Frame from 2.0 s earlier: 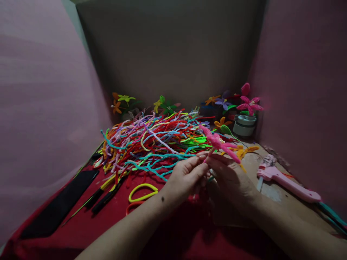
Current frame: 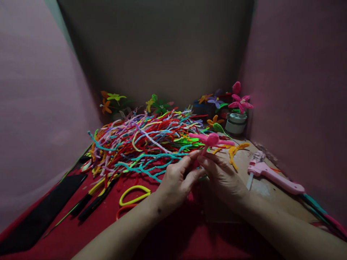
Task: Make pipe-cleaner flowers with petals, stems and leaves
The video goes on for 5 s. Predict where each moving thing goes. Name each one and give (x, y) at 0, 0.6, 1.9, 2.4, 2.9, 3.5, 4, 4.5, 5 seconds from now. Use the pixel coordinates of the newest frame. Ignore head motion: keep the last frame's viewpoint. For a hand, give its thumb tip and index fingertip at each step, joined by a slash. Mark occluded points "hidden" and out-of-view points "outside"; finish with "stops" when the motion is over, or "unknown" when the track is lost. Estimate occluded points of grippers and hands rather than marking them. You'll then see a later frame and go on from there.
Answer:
left hand: (203, 170)/(202, 167) (196, 163)/(198, 170) (198, 170)/(197, 165) (197, 160)/(196, 169) (199, 164)/(202, 170) (198, 161)/(198, 171) (197, 170)/(199, 173) (196, 160)/(197, 169) (196, 164)/(198, 171)
right hand: (201, 159)/(199, 155) (196, 161)/(190, 153) (201, 155)/(193, 154) (198, 156)/(192, 154) (199, 158)/(193, 156) (200, 158)/(193, 158) stops

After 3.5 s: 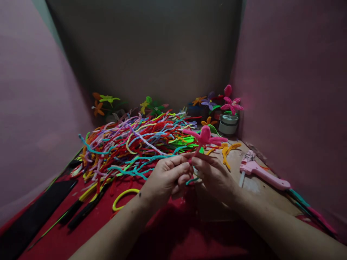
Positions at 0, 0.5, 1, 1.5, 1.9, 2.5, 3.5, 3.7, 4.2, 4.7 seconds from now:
pink pipe-cleaner flower with stem: (203, 139) (203, 140) (201, 141) (203, 141) (204, 143) (200, 140) (201, 138) (202, 138) (206, 140) (201, 154)
left hand: (191, 162)/(191, 171) (191, 170)/(193, 173) (190, 161)/(190, 169) (190, 165)/(192, 172) (186, 165)/(188, 172) (190, 161)/(191, 170) (191, 161)/(193, 167) (190, 164)/(192, 170) (192, 163)/(198, 165) (175, 151)/(183, 162)
right hand: (193, 159)/(186, 159) (192, 159)/(186, 159) (190, 159)/(185, 161) (191, 161)/(185, 159) (190, 161)/(185, 157) (190, 160)/(183, 158) (191, 160)/(184, 157) (191, 161)/(185, 156) (193, 160)/(189, 166) unknown

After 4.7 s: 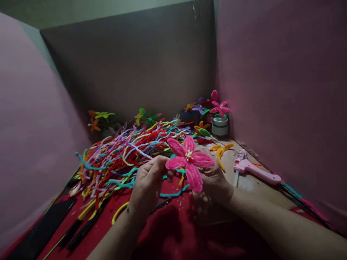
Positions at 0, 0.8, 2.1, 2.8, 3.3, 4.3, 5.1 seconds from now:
pink pipe-cleaner flower with stem: (189, 160) (182, 161) (179, 169) (178, 174) (181, 167) (198, 140) (194, 145)
left hand: (164, 160)/(174, 169) (164, 163)/(176, 175) (163, 149)/(170, 160) (164, 155)/(166, 162) (170, 167)/(168, 175) (184, 168)/(182, 161) (185, 165)/(187, 169)

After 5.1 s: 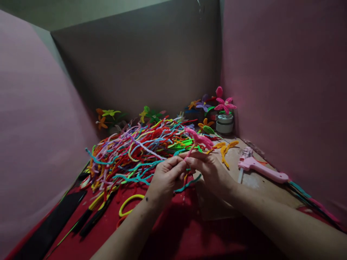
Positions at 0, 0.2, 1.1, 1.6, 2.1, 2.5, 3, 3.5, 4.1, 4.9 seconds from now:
left hand: (188, 161)/(191, 164) (185, 162)/(190, 164) (185, 163)/(187, 171) (187, 170)/(188, 175) (186, 165)/(188, 172) (187, 167)/(190, 170) (185, 163)/(187, 170) (186, 167)/(188, 174) stops

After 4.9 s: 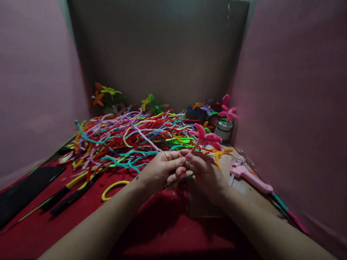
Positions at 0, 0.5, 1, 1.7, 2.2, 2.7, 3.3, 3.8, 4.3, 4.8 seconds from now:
pink pipe-cleaner flower with stem: (202, 139) (201, 140) (201, 139) (200, 137) (201, 138) (201, 139) (182, 150) (178, 149) (185, 147) (179, 144)
roll of floral tape: hidden hidden hidden hidden (188, 164) (189, 171) hidden hidden (173, 180) (178, 179)
left hand: (188, 159)/(189, 167) (187, 158)/(189, 165) (189, 160)/(188, 170) (188, 158)/(192, 164) (187, 158)/(188, 162) (188, 160)/(192, 162) (190, 167)/(183, 169) (186, 166)/(185, 163) (188, 164)/(186, 157) (187, 160)/(183, 164)
right hand: (188, 156)/(183, 154) (186, 155)/(179, 150) (187, 157)/(185, 154) (187, 157)/(182, 152) (189, 155)/(180, 150) (186, 156)/(179, 152) (175, 175)/(172, 178) (175, 177)/(167, 184) (175, 174)/(170, 178) (177, 170)/(168, 172)

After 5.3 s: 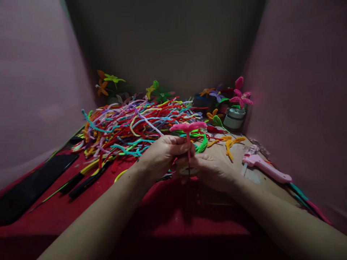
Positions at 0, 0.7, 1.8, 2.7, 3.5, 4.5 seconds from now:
pink pipe-cleaner flower with stem: (188, 131) (186, 128) (192, 132) (218, 120) (218, 116) (218, 114)
roll of floral tape: (188, 171) (192, 170) (190, 173) (203, 157) hidden hidden
left hand: (194, 144)/(196, 154) (194, 145)/(191, 158) (195, 154)/(195, 147) (201, 152)/(194, 152) (198, 147)/(198, 152) (199, 147)/(202, 156)
right hand: (190, 158)/(178, 165) (189, 159)/(176, 166) (185, 164)/(177, 169) (200, 141)/(193, 141) (200, 139)/(194, 136) (200, 142)/(198, 143)

